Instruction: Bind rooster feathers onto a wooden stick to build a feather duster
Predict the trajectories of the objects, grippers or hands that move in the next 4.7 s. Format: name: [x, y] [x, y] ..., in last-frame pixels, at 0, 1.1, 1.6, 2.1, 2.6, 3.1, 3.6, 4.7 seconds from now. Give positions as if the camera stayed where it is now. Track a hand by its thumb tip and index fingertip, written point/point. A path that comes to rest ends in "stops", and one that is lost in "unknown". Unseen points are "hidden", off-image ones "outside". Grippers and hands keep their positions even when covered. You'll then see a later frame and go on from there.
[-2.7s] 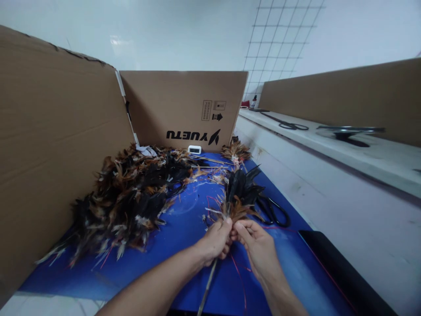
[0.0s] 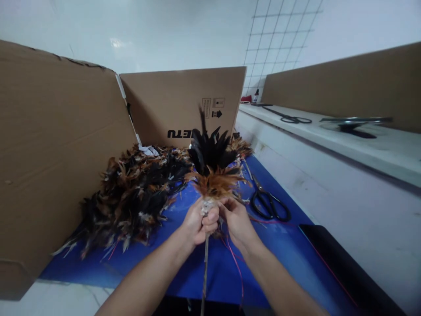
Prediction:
feather duster on wooden stick: [213, 188] [215, 193] [248, 194] [277, 230] [237, 236] [225, 234] [219, 232] [220, 234]
left hand: [209, 197]/[211, 213] [209, 197]/[211, 204] [230, 189]/[231, 197] [244, 224]/[251, 227] [223, 222]/[228, 227] [218, 218]/[219, 222] [216, 211]/[219, 215] [215, 213]/[216, 217]

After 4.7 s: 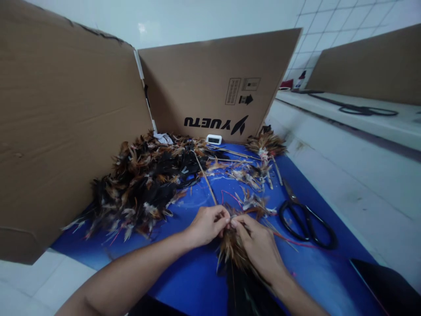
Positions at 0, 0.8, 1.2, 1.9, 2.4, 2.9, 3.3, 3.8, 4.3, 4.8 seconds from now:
left hand: [230, 220]/[230, 223] [230, 223]/[228, 228] [229, 224]/[229, 230] [232, 225]/[233, 230] [234, 226]/[235, 231] [229, 222]/[230, 226] [228, 219]/[226, 218] [227, 229]/[231, 218] [226, 227]/[234, 226] [229, 228]/[235, 225]

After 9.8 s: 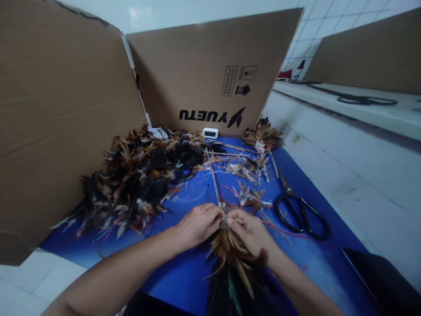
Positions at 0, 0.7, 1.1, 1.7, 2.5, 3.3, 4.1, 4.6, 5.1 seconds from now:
right hand: [229, 219]/[229, 224] [227, 219]/[227, 225] [230, 219]/[227, 224] [229, 219]/[227, 224] [228, 220]/[225, 225] [229, 226]/[224, 227] [230, 228]/[224, 226] [226, 226]/[225, 232] [228, 221]/[226, 228]

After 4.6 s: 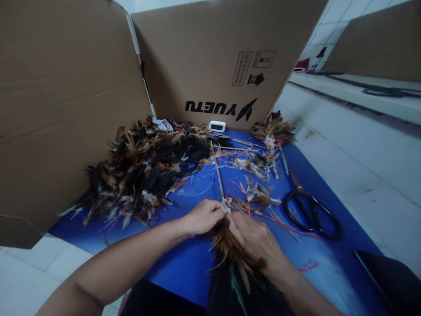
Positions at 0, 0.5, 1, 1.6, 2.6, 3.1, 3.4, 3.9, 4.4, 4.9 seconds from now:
left hand: [225, 211]/[226, 221] [227, 222]/[229, 219] [229, 216]/[229, 217] [226, 211]/[228, 213] [227, 214]/[227, 215] [224, 210]/[228, 212] [229, 218]/[232, 213] [228, 215]/[229, 216] [232, 213]/[228, 219] [227, 211]/[227, 218]

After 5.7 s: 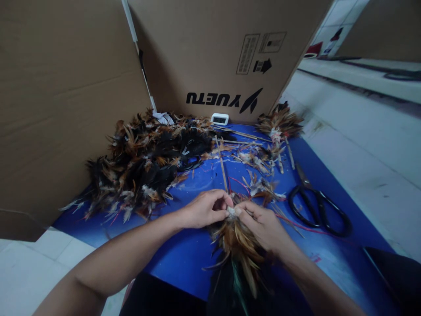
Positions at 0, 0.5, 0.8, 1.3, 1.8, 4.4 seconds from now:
feather duster on wooden stick: [235, 235] [236, 236] [237, 235] [236, 235] [236, 235] outside
left hand: [229, 214]/[233, 209] [229, 213]/[233, 214] [228, 219]/[233, 216] [230, 212]/[230, 213] [233, 207]/[228, 208] [396, 215]/[373, 199]
right hand: [238, 210]/[236, 217] [238, 208]/[236, 217] [238, 209]/[235, 216] [239, 209]/[236, 216] [239, 207]/[237, 215] [386, 202]/[361, 213]

